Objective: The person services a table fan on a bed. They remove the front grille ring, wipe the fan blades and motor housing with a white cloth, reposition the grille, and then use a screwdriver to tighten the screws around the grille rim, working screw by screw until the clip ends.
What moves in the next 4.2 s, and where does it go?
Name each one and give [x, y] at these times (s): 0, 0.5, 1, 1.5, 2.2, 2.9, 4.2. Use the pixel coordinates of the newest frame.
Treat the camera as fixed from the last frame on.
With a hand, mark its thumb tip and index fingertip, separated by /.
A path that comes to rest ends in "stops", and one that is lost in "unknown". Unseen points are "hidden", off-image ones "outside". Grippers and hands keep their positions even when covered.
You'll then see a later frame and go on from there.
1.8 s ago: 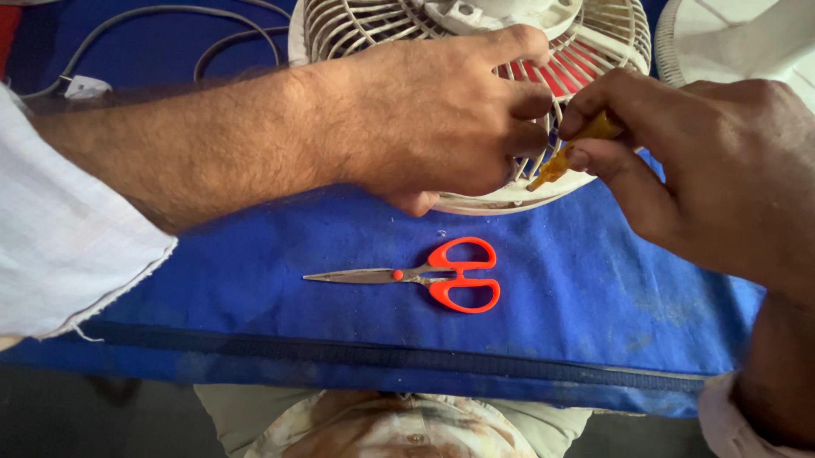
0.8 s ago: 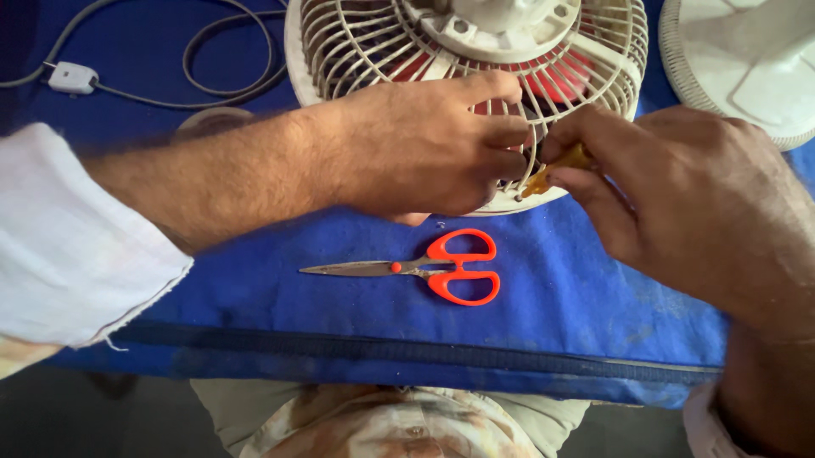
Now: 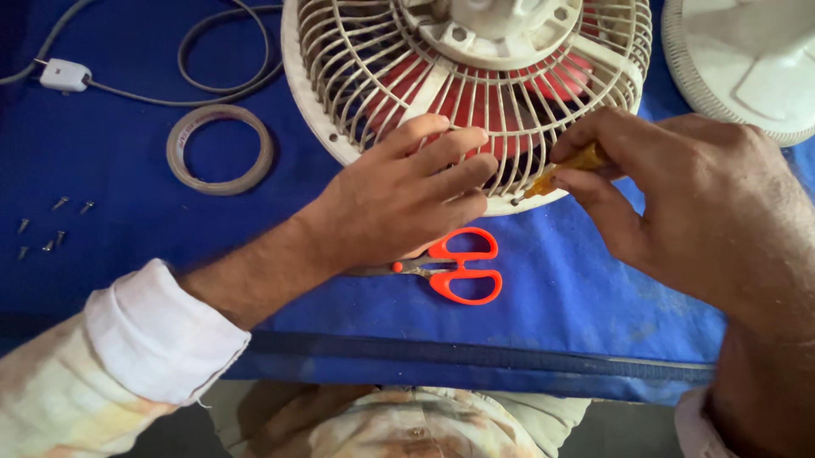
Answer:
yellow screwdriver: [564, 170] [588, 178] [589, 180] [597, 167] [548, 118] [552, 111] [538, 185]
white table fan with red blades: [474, 59] [474, 59] [474, 59] [474, 59] [474, 59] [474, 59] [491, 21]
left hand: [455, 213]/[464, 195] [464, 224]/[485, 191] [476, 211]/[525, 181] [474, 162]/[533, 154] [460, 130]/[517, 117] [503, 138]/[521, 72] [107, 160]/[96, 129]
right hand: [559, 177]/[572, 151] [575, 166]/[621, 174] [590, 173]/[621, 178] [620, 164]/[630, 176] [561, 102]/[579, 109] [564, 107]/[570, 105] [549, 154]/[554, 150]

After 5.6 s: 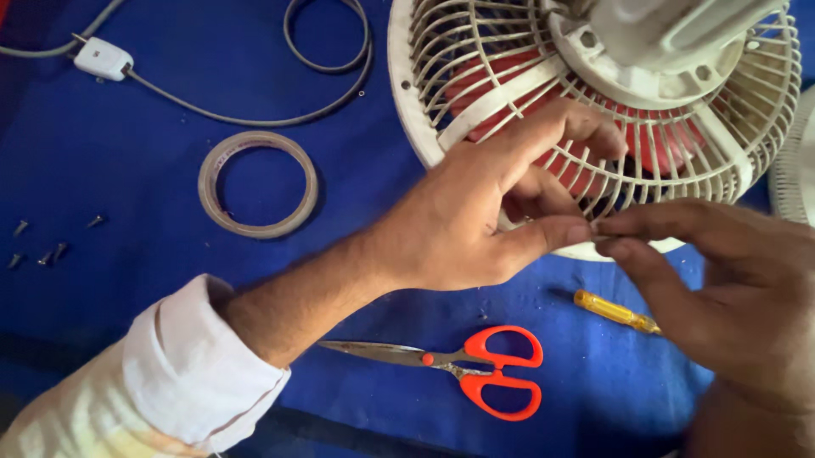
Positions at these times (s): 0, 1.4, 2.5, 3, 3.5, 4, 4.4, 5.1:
small metal screw: [597, 237] [542, 224] [539, 222] [553, 238] [548, 236] hidden hidden hidden
left hand: [582, 225]/[605, 133] [534, 207]/[559, 155] [504, 232]/[538, 186] [497, 222]/[525, 189] [506, 207]/[529, 198] [516, 232]/[580, 167] [507, 199]/[578, 118] [553, 152]/[600, 125]
right hand: [611, 236]/[612, 208] [569, 265]/[561, 242] [562, 255]/[557, 225] [568, 258]/[571, 233] [557, 256]/[566, 241] [555, 258]/[566, 237] [546, 254]/[556, 233] [548, 254]/[558, 225]

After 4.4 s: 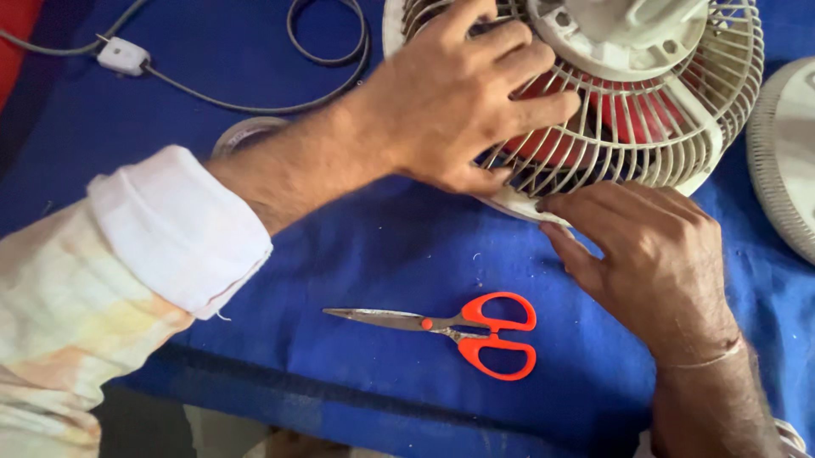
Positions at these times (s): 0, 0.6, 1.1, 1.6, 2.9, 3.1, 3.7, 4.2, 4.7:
white table fan with red blades: [586, 66] [585, 67] [618, 82] [624, 89] [598, 85] [592, 88] [597, 76] [597, 82] [595, 86]
left hand: [504, 181]/[567, 99] [546, 132]/[588, 105] [581, 92]/[620, 86] [547, 130]/[623, 70] [560, 199]/[543, 178] [553, 199]/[538, 179] [541, 206]/[543, 172] [537, 192]/[540, 170] [539, 190]/[528, 173]
right hand: [542, 229]/[550, 208] [544, 228]/[551, 198] [573, 213]/[585, 188] [580, 195]/[591, 183] [605, 182]/[613, 177] stops

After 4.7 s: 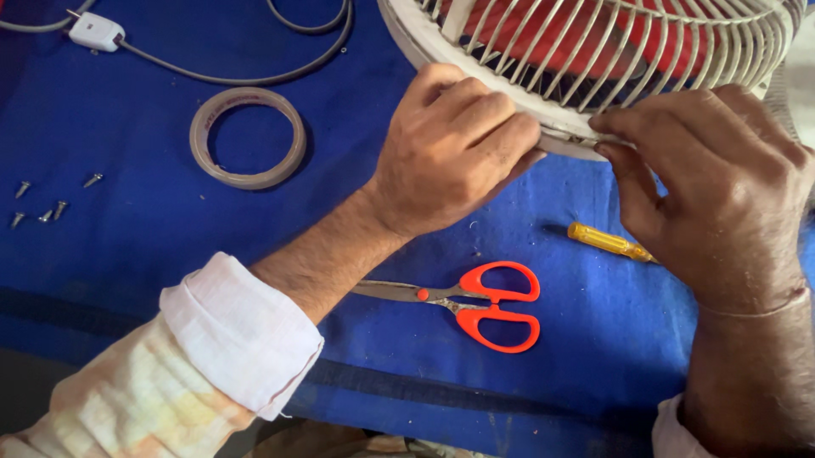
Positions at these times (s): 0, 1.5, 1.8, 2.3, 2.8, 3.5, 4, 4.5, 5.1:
yellow screwdriver: [624, 248] [624, 248] [624, 248] [624, 248] [624, 248] [624, 248] [700, 161] [688, 61] [644, 73]
white table fan with red blades: [596, 28] [591, 11] [590, 9] [588, 17] [586, 18] outside outside stops
small metal screw: hidden [586, 117] [582, 117] [580, 114] [567, 122] [540, 122] [540, 122] [540, 122] [525, 122]
left hand: [539, 148]/[526, 129] [527, 133]/[537, 98] [521, 130]/[537, 98] [524, 123]/[543, 98] [517, 126]/[531, 107] [509, 136]/[518, 118] [505, 150]/[505, 148] [510, 147]/[504, 147] [510, 145]/[503, 146]
right hand: [605, 136]/[615, 130] [579, 150]/[618, 128] [574, 151]/[606, 133] [573, 157]/[600, 124] [560, 157]/[586, 131] [662, 188]/[691, 157] [667, 199]/[668, 173] [669, 105]/[663, 75] [633, 113]/[630, 82]

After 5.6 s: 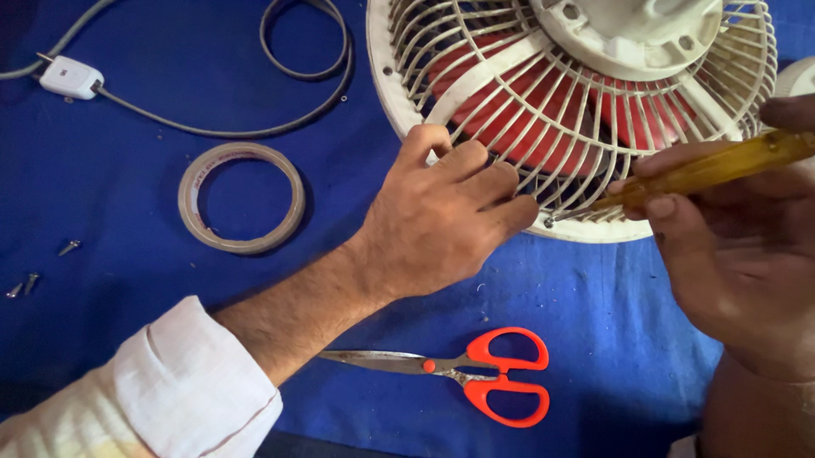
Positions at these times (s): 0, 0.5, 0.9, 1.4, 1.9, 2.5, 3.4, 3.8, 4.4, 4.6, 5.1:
yellow screwdriver: [681, 177] [663, 182] [659, 197] [683, 203] hidden hidden hidden hidden hidden hidden [634, 220]
small metal screw: [549, 221] [549, 221] [545, 221] [547, 227] [552, 235] [543, 231] hidden hidden [562, 255] [547, 244] [540, 239]
left hand: [521, 214]/[514, 211] [521, 213]/[515, 213] [513, 215]/[515, 208] [509, 212]/[517, 200] [513, 210]/[516, 196] [510, 220]/[518, 194] [573, 214]/[567, 187] [568, 213]/[568, 182] [429, 75]/[437, 63] [437, 88]/[446, 76] [445, 102]/[450, 84]
right hand: [662, 191]/[669, 158] [643, 193]/[652, 153] [695, 181]/[735, 134] [671, 166]/[692, 112] [648, 159]/[688, 97] [639, 174]/[667, 108] [676, 150]/[676, 103] [652, 160]/[679, 97] [641, 151]/[637, 85] [651, 167]/[653, 107] [650, 128]/[656, 92]

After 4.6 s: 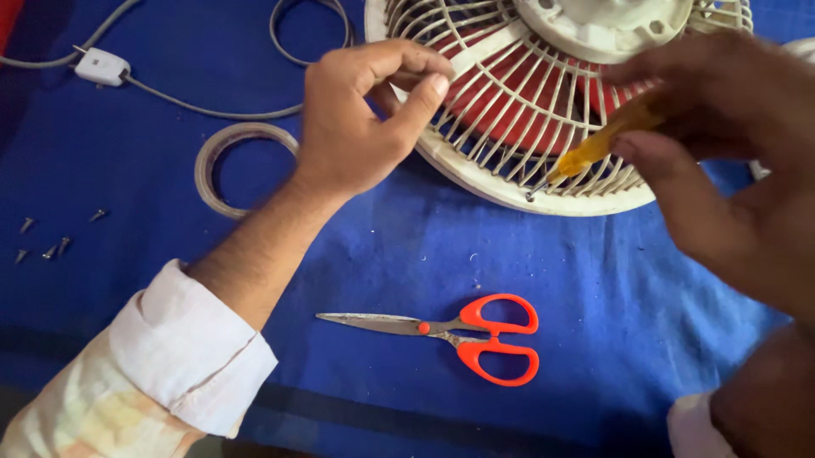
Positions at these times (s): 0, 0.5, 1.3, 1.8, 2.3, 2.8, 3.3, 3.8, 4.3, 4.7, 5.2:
yellow screwdriver: [596, 145] [601, 139] [618, 153] [617, 156] [628, 149] [631, 146] [626, 152] [618, 164] [614, 163] [611, 158] [628, 154]
white table fan with red blades: [565, 59] [564, 61] [566, 69] [565, 68] [565, 70] [564, 72] stops
left hand: [437, 77]/[445, 66] [444, 90]/[449, 73] [457, 105]/[459, 87] stops
right hand: [629, 142]/[629, 87] [629, 108]/[634, 75] [652, 138]/[672, 128] [641, 150]/[665, 105] [646, 132]/[653, 100] [645, 127]/[646, 110] [640, 137]/[645, 102] [652, 148]/[645, 106] [639, 143]/[645, 109] [629, 143]/[630, 117] [653, 134]/[654, 108]

